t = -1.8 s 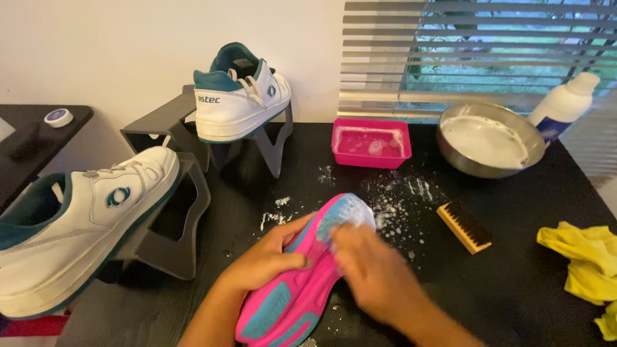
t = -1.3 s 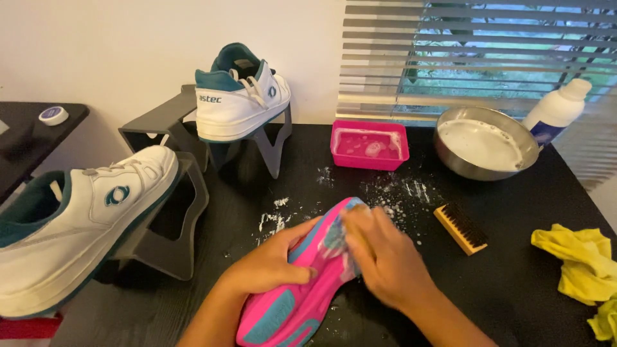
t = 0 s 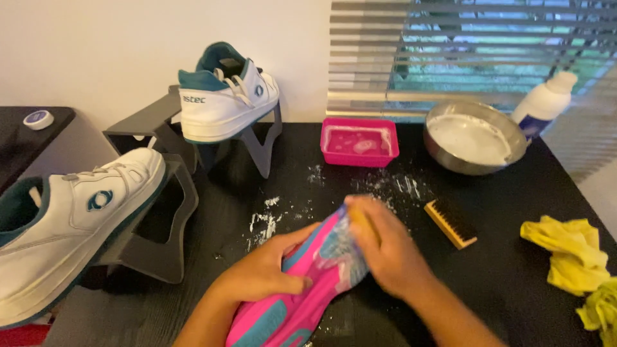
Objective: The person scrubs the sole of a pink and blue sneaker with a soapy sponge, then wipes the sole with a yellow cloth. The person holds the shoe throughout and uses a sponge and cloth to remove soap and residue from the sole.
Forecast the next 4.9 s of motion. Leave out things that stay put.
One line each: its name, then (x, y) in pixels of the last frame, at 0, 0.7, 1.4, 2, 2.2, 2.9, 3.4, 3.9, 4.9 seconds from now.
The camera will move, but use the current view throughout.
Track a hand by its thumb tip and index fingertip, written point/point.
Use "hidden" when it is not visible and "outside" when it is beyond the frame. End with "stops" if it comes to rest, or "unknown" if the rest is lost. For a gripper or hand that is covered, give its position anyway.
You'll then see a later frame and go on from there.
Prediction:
wooden scrub brush with blue bristles: (359, 222) (343, 234) (365, 218) (365, 220) (376, 208) (380, 209) (380, 211) (368, 214) (366, 208)
right hand: (356, 228)/(348, 204) (344, 245)/(337, 221) (365, 221)/(355, 195) (362, 223)/(352, 194) (371, 209)/(362, 184) (376, 204)/(367, 180) (378, 205)/(369, 181) (368, 215)/(360, 186) (365, 209)/(352, 189)

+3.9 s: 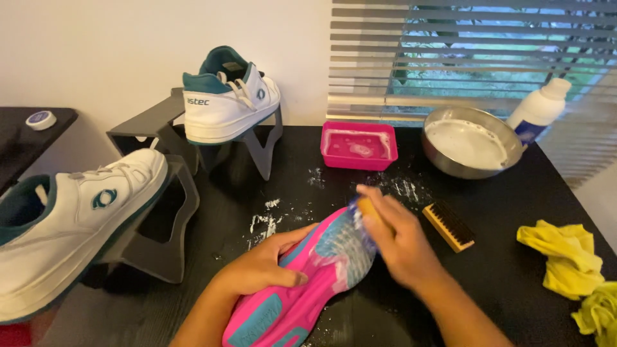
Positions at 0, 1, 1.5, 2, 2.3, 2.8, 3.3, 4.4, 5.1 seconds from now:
wooden scrub brush with blue bristles: (367, 216) (365, 211) (380, 215) (382, 214) (371, 218) (369, 216) (349, 234) (365, 216) (370, 217)
right hand: (368, 217)/(360, 189) (365, 211)/(352, 192) (375, 214)/(367, 189) (377, 209)/(370, 187) (369, 217)/(363, 187) (367, 218)/(359, 188) (347, 240)/(336, 211) (361, 221)/(354, 188) (364, 221)/(357, 190)

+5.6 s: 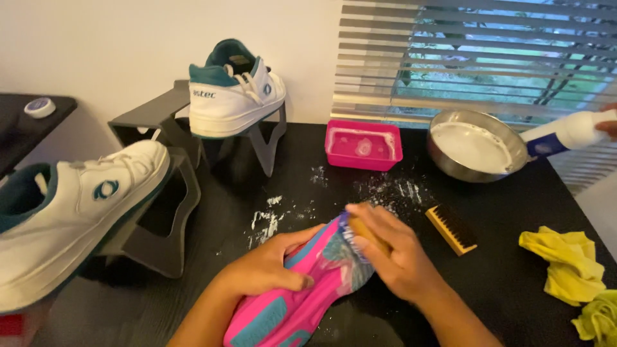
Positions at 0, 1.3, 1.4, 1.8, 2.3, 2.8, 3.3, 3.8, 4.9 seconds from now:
wooden scrub brush with blue bristles: (362, 237) (377, 211) (371, 216) (362, 217) (376, 206) (380, 215) (360, 235) (373, 223) (383, 214)
right hand: (358, 241)/(350, 209) (375, 210)/(366, 185) (371, 218)/(361, 189) (362, 222)/(353, 193) (373, 208)/(365, 182) (378, 215)/(369, 185) (361, 239)/(350, 210) (375, 220)/(367, 196) (380, 214)/(371, 188)

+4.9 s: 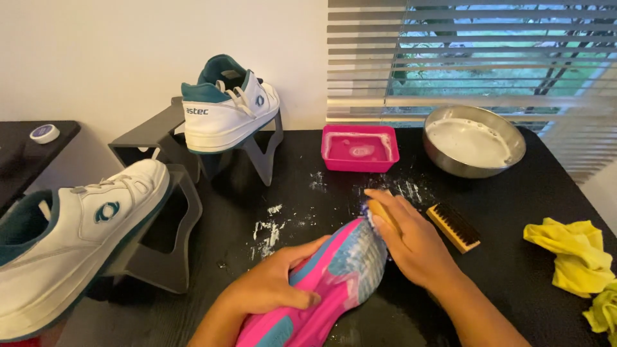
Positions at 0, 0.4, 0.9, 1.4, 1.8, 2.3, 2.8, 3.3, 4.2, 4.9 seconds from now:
wooden scrub brush with blue bristles: (381, 218) (356, 239) (339, 259) (368, 227) (367, 237) (345, 266) (376, 228) (373, 226) (388, 218) (377, 223)
right hand: (377, 218)/(367, 193) (356, 252)/(343, 223) (340, 277)/(322, 258) (363, 245)/(349, 218) (364, 244)/(352, 215) (340, 279)/(321, 254) (372, 230)/(361, 200) (370, 229)/(360, 195) (386, 215)/(375, 186) (370, 231)/(363, 196)

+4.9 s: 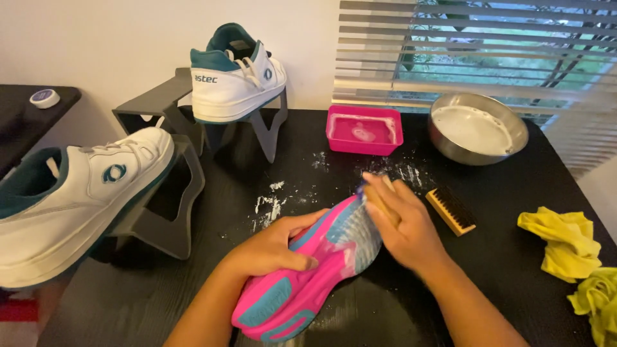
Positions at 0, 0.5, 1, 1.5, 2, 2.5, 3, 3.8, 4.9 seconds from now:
wooden scrub brush with blue bristles: (378, 200) (348, 234) (375, 203) (367, 213) (365, 211) (381, 198) (385, 201) (377, 209) (385, 196)
right hand: (370, 207)/(366, 174) (338, 251)/(324, 226) (361, 212)/(355, 183) (362, 222)/(354, 191) (360, 219)/(355, 188) (375, 201)/(371, 168) (379, 203)/(374, 170) (372, 211)/(368, 176) (380, 196)/(376, 169)

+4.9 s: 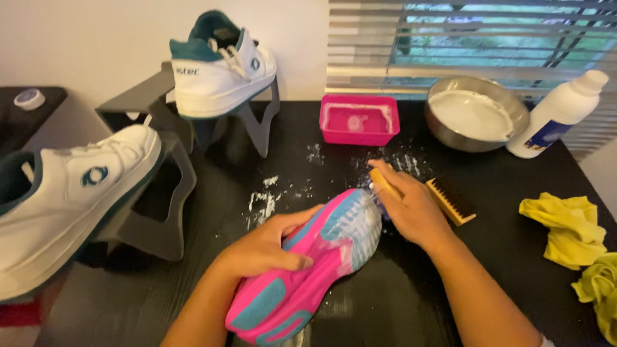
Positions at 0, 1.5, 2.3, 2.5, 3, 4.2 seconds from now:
wooden scrub brush with blue bristles: (383, 188) (379, 184) (377, 186) (354, 221) (359, 213) (359, 206)
right hand: (377, 188)/(372, 160) (372, 191)/(363, 162) (370, 192)/(363, 162) (351, 228)/(339, 198) (357, 221)/(349, 188) (356, 213)/(346, 193)

